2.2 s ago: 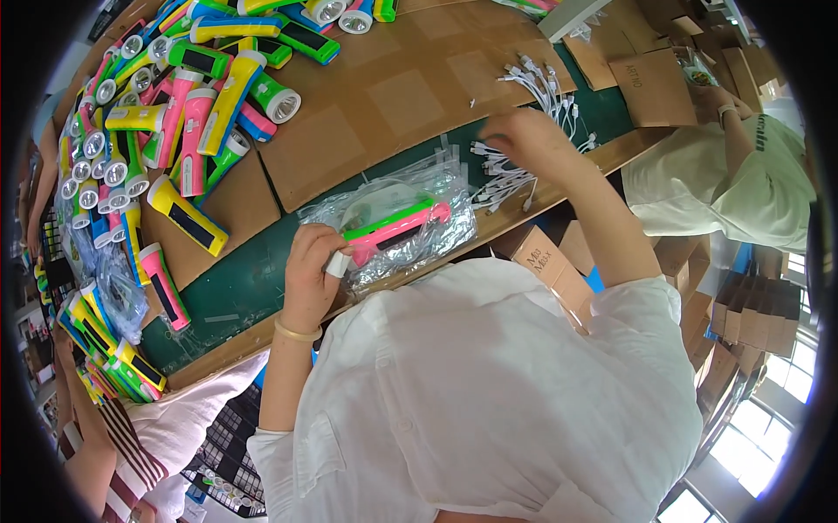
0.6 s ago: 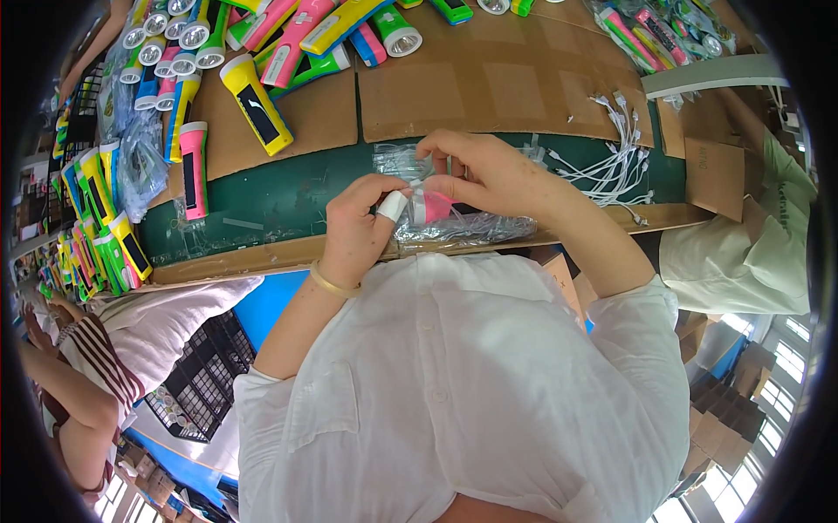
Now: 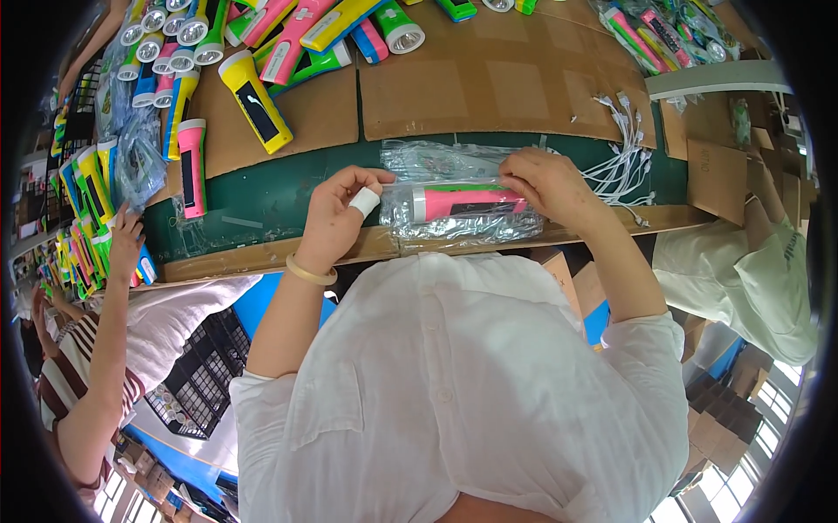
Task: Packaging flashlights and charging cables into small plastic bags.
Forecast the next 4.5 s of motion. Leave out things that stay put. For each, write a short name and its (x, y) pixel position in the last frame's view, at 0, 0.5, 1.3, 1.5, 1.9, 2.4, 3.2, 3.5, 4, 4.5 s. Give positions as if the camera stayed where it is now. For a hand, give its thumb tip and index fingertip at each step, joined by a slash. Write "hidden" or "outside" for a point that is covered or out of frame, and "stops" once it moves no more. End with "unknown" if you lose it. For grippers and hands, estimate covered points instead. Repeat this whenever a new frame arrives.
pink and green flashlight: (394, 24) (394, 24) (394, 24) (394, 24) (394, 24) (394, 24) (394, 24) (394, 21) (510, 131) (452, 166)
clear plastic bag: hidden (484, 194) (475, 206) (470, 205) (460, 207) (440, 211) (439, 200) (461, 197) (469, 198) (460, 215)
left hand: (378, 190)/(380, 191) (456, 159)/(455, 141) (440, 170)/(447, 160) (427, 178)/(442, 168) (405, 179)/(412, 167) (383, 194)/(380, 182) (375, 214)/(381, 205) (425, 234)/(444, 234) (404, 223)/(430, 216) (424, 220)/(438, 213)
right hand: (507, 181)/(509, 174) (705, 26)/(723, 27) (480, 163)/(479, 153) (480, 166)/(476, 154) (458, 165)/(459, 158) (412, 185)/(404, 181) (480, 174)/(483, 164) (387, 29)/outside (566, 124)/(525, 117) (456, 197)/(440, 155)

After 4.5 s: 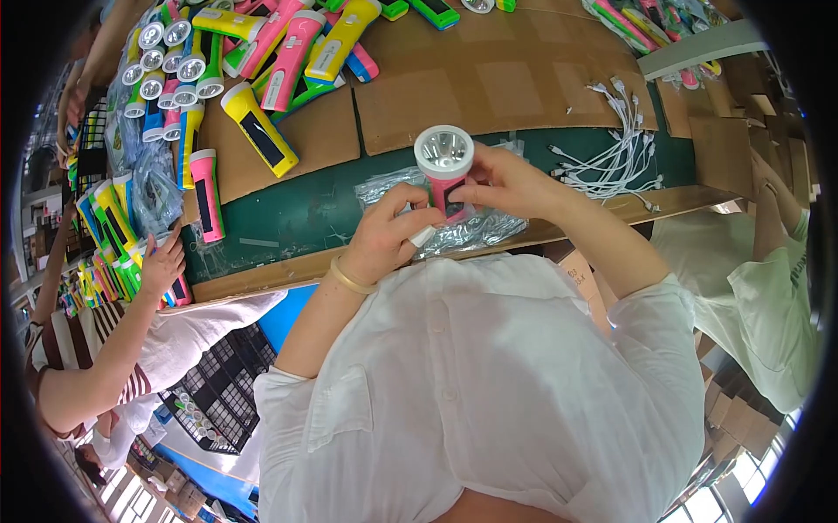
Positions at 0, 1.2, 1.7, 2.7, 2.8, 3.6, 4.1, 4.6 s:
pink and green flashlight: (446, 173) (457, 203) (454, 205) (448, 208) (465, 193) hidden hidden hidden
white charging cable: hidden (632, 92) (488, 178) hidden hidden hidden hidden hidden
clear plastic bag: (461, 220) (466, 204) (458, 202) (446, 214) (461, 195) hidden hidden hidden
left hand: (427, 227)/(439, 219) (407, 225)/(407, 215) (407, 224)/(406, 214) (360, 193)/(377, 198) (370, 186)/(386, 192) (441, 172)/(441, 160) (449, 168)/(450, 156) (408, 194)/(409, 185)
right hand: (455, 202)/(437, 163) (653, 134)/(649, 136) (519, 184)/(535, 189) (501, 178)/(500, 172) (522, 146)/(520, 146) (481, 154)/(470, 137) (473, 163)/(470, 153) (474, 177)/(462, 166)

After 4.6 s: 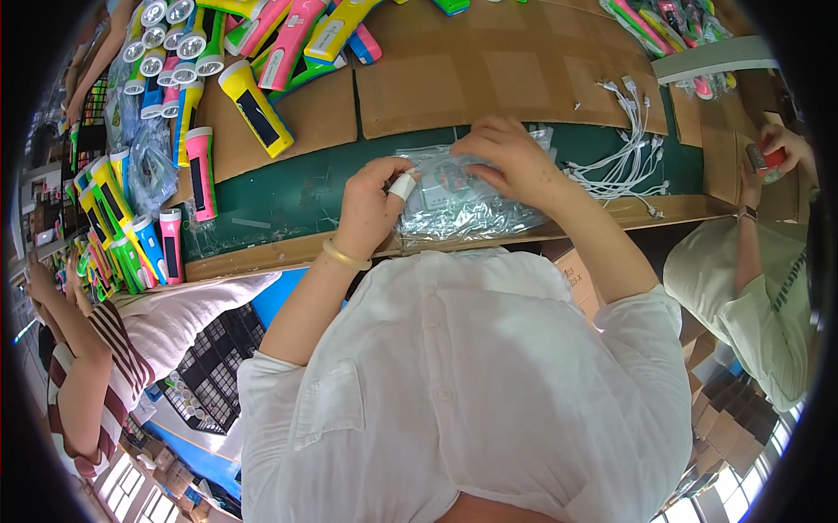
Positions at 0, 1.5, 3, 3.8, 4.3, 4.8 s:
green and blue flashlight: (452, 5) (487, 53) (480, 194) (469, 196) (443, 212) (510, 137)
white charging cable: hidden hidden (635, 123) (509, 174) hidden hidden
clear plastic bag: (465, 196) (482, 181) (478, 193) (469, 196) (455, 215) (501, 123)
left hand: (406, 180)/(407, 171) (440, 212)/(446, 208) (430, 204)/(429, 193) (419, 201)/(417, 188) (397, 199)/(402, 189) (398, 181)/(400, 173)
right hand: (476, 167)/(464, 154) (492, 90)/(497, 58) (638, 132)/(635, 134) (533, 181)/(549, 184) (419, 202)/(421, 185) (566, 107)/(563, 107)

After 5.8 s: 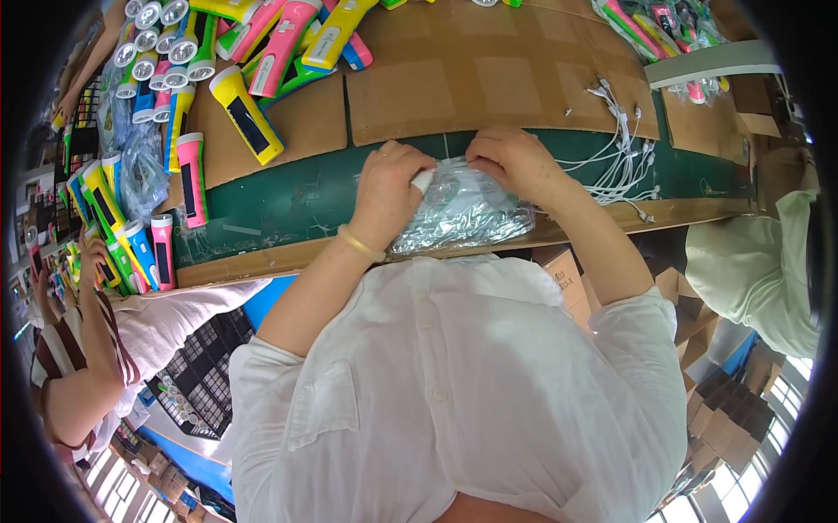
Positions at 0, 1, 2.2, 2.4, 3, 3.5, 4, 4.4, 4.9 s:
yellow and blue flashlight: (338, 30) (338, 30) (460, 184) (448, 212) (469, 205) (464, 205) (463, 203) (430, 217) (439, 215)
white charging cable: hidden hidden hidden hidden (592, 167) (652, 93) (502, 177) hidden hidden
clear plastic bag: (462, 205) (445, 195) (454, 220) (464, 223) (467, 204) (461, 205) (461, 205) (455, 222) (444, 219)
left hand: (423, 176)/(426, 168) (377, 205)/(387, 193) (400, 206)/(408, 197) (415, 212)/(427, 204) (405, 208)/(410, 199) (410, 209)/(411, 197) (399, 202)/(398, 189) (398, 207)/(403, 196) (387, 208)/(384, 200)
right hand: (477, 165)/(477, 159) (442, 109)/(443, 89) (492, 205)/(469, 175) (485, 205)/(470, 187) (603, 164)/(603, 159) (672, 125)/(662, 122) (535, 182)/(552, 184) (456, 204)/(467, 190) (463, 196)/(468, 188)

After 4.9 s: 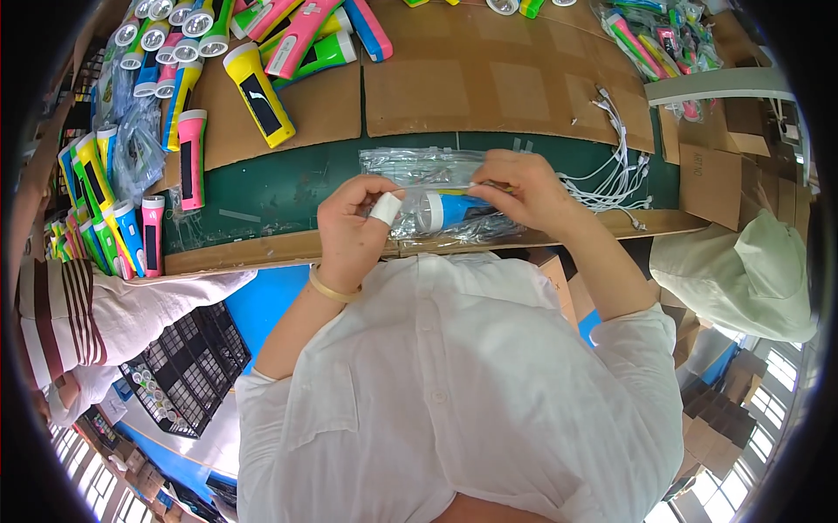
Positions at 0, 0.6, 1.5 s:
left hand: (399, 200)/(397, 192) (442, 164)/(441, 147) (401, 169)/(399, 159)
right hand: (475, 194)/(479, 186) (715, 44)/(713, 42) (470, 164)/(460, 149)

